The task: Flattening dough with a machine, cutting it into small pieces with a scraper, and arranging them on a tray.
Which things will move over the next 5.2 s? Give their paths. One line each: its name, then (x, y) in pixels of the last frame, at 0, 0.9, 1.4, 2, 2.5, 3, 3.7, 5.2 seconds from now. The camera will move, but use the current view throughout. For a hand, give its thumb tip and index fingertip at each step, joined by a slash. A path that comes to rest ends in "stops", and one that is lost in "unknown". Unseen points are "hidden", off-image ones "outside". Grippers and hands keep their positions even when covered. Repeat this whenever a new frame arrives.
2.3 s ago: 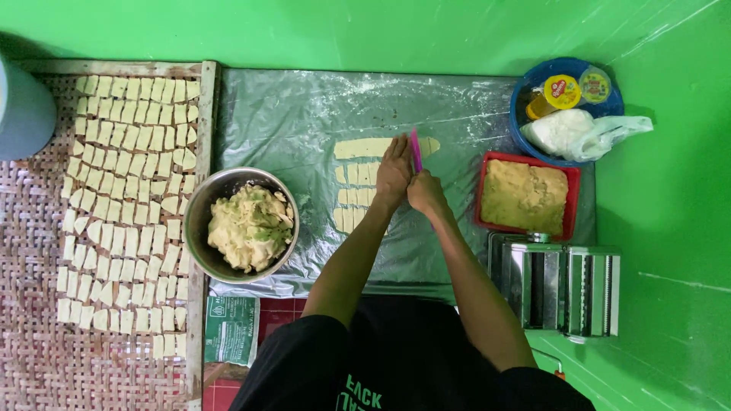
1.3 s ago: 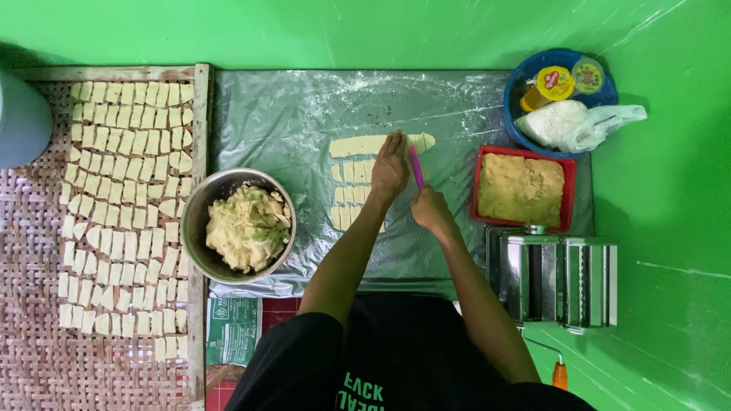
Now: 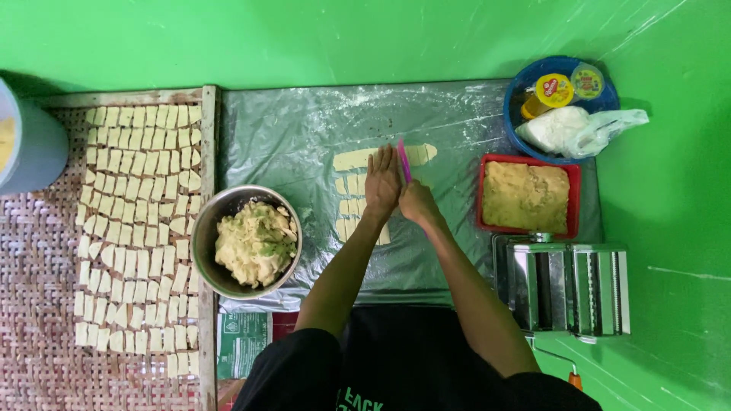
purple plastic scraper: (408, 175) (420, 198) (396, 188) (392, 195) (409, 208) (389, 198) (386, 201) (373, 209)
left hand: (397, 174)/(396, 150) (394, 177)/(395, 153) (384, 189)/(386, 165) (379, 191)/(378, 165) (376, 184)/(375, 160) (377, 197)/(376, 173) (373, 193)/(372, 171) (359, 211)/(361, 187)
right hand: (403, 189)/(407, 196) (417, 211)/(418, 220) (393, 196)/(396, 205) (389, 207)/(393, 216) (408, 219)/(409, 229) (385, 207)/(390, 215) (383, 212)/(387, 218) (369, 223)/(375, 230)

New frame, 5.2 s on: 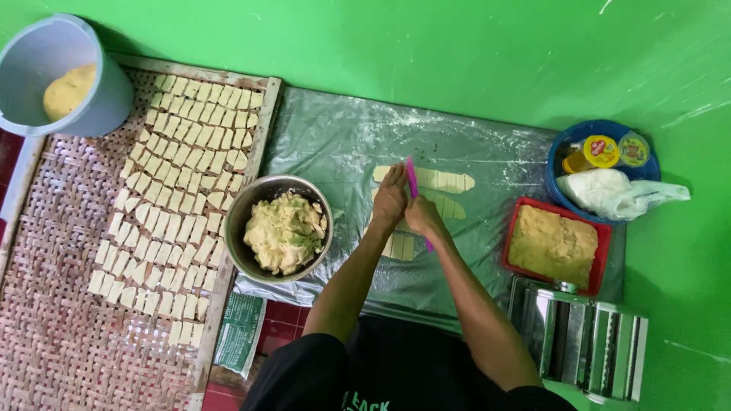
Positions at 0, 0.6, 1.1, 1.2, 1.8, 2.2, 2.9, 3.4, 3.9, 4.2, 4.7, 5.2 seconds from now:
purple plastic scraper: (415, 193) (414, 202) (426, 218) (431, 209) (409, 193) (412, 204) (409, 194) (402, 189) (411, 201) (415, 217) (460, 252) (465, 262)
rounded dough end piece: (379, 174) (379, 174) (379, 174) (379, 174) (379, 174) (379, 174) hidden hidden hidden hidden (407, 162) (465, 130)
left hand: (401, 193)/(408, 170) (402, 191)/(405, 167) (397, 187)/(403, 168) (398, 190)/(403, 168) (396, 189)/(399, 169) (397, 188)/(401, 169) (388, 188)/(391, 166) (391, 187)/(393, 167) (388, 180)/(395, 160) (392, 173)/(396, 161) (394, 168)/(395, 167) (419, 173)/(416, 165)
right hand: (408, 204)/(411, 214) (410, 211)/(410, 224) (423, 227)/(423, 240) (422, 222)/(423, 232) (403, 201)/(405, 218) (406, 211)/(410, 221) (403, 202)/(405, 211) (397, 198)/(398, 211) (405, 208)/(408, 221) (412, 221)/(415, 227) (460, 263)/(454, 269) (471, 271)/(474, 259)

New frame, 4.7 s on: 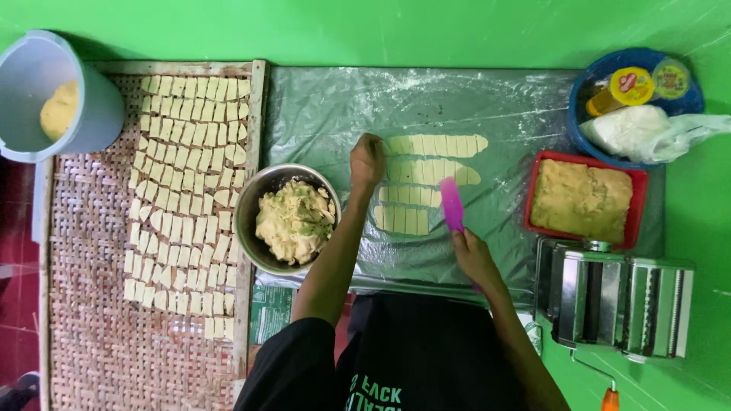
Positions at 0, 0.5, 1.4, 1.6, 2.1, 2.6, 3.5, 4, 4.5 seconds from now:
purple plastic scraper: (457, 223) (463, 232) (466, 227) (476, 269) stops
rectangular dough piece: (423, 223) (423, 223) (423, 223) (423, 223) (447, 234) (448, 247) (479, 251) (392, 321) outside
rectangular dough piece: (379, 217) (379, 217) (379, 217) (379, 217) (379, 217) (415, 231) (422, 254) (391, 279) (306, 360)
rounded dough end piece: (378, 145) (400, 142) hidden hidden hidden hidden hidden (344, 349) outside
left hand: (379, 143)/(380, 141) (405, 146)/(401, 138) (425, 204)/(417, 204) (430, 217)/(419, 206) (411, 238)/(403, 234) (400, 238)/(398, 226) (432, 270)/(427, 267) (352, 336)/(348, 329) outside
right hand: (456, 235)/(452, 241) (469, 241)/(471, 229) (471, 213)/(477, 200) (461, 216)/(469, 203) (442, 235)/(454, 226) (450, 247)/(454, 242) (472, 245)/(474, 242) (395, 312)/(390, 303) (254, 403)/(249, 391)

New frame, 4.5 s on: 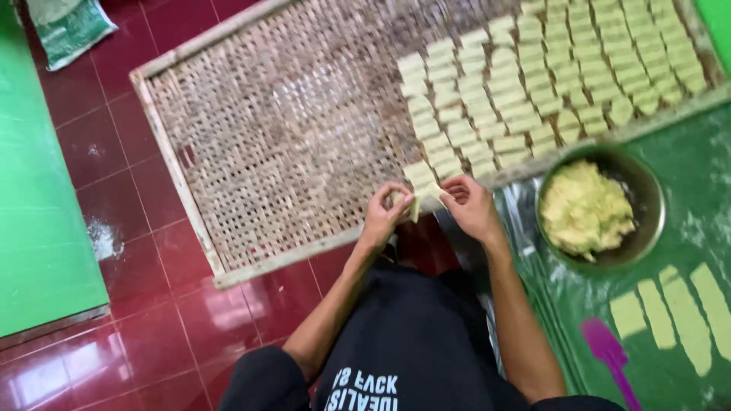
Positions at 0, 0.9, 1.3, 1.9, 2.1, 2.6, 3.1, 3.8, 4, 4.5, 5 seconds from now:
rectangular dough piece: (432, 193) (397, 151) (397, 155) (414, 150) stops
rectangular dough piece: (415, 208) (380, 180) (378, 180) (386, 174) (396, 164) (399, 157) (410, 152) (406, 152) (416, 126) stops
rounded dough end piece: (397, 200) (359, 173) (357, 172) (365, 164) (377, 157) (383, 155) (386, 155) (376, 150) (386, 141) (399, 140) (405, 134)
left hand: (412, 197)/(408, 192) (366, 161)/(365, 161) (365, 160)/(365, 159) (372, 154)/(370, 153) (386, 148)/(385, 145) (392, 145)/(390, 144) (394, 152)/(390, 151) (377, 144)/(379, 142) (386, 140)/(386, 127) (400, 139)/(399, 118) (397, 134)/(395, 110)
right hand: (440, 196)/(444, 184) (401, 148)/(395, 148) (398, 148)/(393, 149) (410, 137)/(409, 133) (385, 171)/(389, 154) (389, 164)/(392, 156) (411, 144)/(409, 136) (414, 142)/(411, 137) (402, 134)/(400, 131) (397, 133)/(398, 125) (408, 137)/(410, 134)

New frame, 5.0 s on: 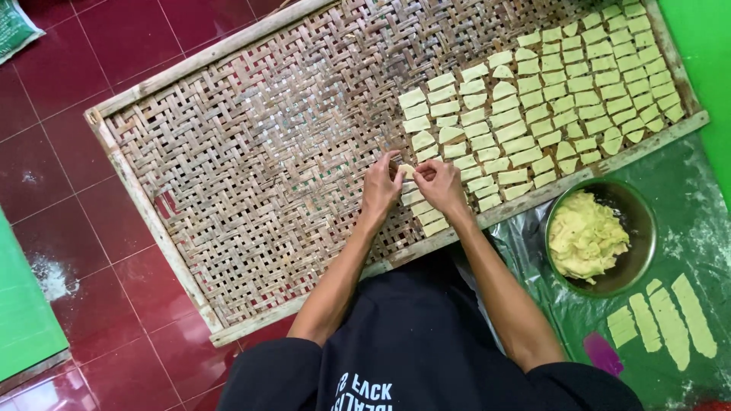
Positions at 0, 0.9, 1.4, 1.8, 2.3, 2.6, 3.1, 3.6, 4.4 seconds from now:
rounded dough end piece: (407, 171) (413, 141) stops
rectangular dough piece: (624, 337) (624, 337) (624, 337) (624, 337) (624, 337) (671, 293) (664, 312) (490, 250) (390, 145)
rectangular dough piece: (619, 316) (619, 316) (619, 316) (619, 316) (619, 316) (671, 274) (628, 300) (478, 266) hidden
left hand: (404, 175)/(401, 152) (401, 173)/(398, 156) (554, 291)/(554, 292) (674, 284)/(677, 273) (659, 266)/(660, 262) (683, 270)/(676, 265) (649, 291)/(644, 289) (491, 261)/(488, 254) (383, 153)/(380, 156)
right hand: (414, 177)/(414, 173) (474, 213)/(474, 206) (577, 297)/(575, 291) (669, 296)/(681, 293) (666, 289)/(678, 289) (673, 295)/(682, 294) (675, 315)/(677, 307) (500, 246)/(499, 239) (394, 147)/(398, 143)

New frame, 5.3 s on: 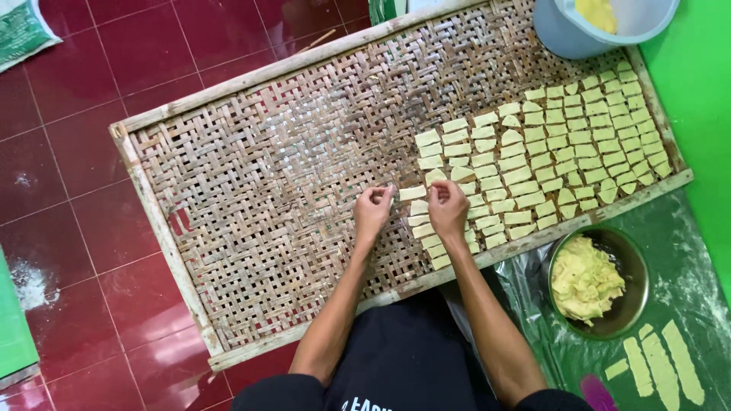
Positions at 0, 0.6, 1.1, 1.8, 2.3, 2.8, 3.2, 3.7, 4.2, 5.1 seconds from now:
rectangular dough piece: (391, 190) (414, 189) (414, 178) (425, 166) stops
rectangular dough piece: (617, 369) (617, 369) (617, 369) (617, 369) (617, 369) (617, 369) (648, 333) (637, 342) (624, 353) (423, 216)
small dough piece: (645, 390) (645, 390) (645, 390) (645, 390) (645, 390) (645, 390) (645, 390) (662, 354) (649, 358) (451, 195)
left hand: (396, 190)/(390, 194) (414, 197)/(407, 165) (410, 183)/(409, 166) (397, 200)/(397, 195) (524, 292)/(524, 290) (676, 373)/(665, 369) (718, 365)/(719, 350) (719, 363)/(714, 356) (726, 376)/(728, 372) (454, 225)/(447, 219)
right hand: (433, 192)/(432, 188) (422, 187)/(423, 180) (424, 180)/(425, 176) (447, 181)/(447, 169) (540, 282)/(538, 273) (700, 374)/(704, 368) (715, 376)/(723, 372) (723, 376)/outside outside (476, 200)/(477, 194)

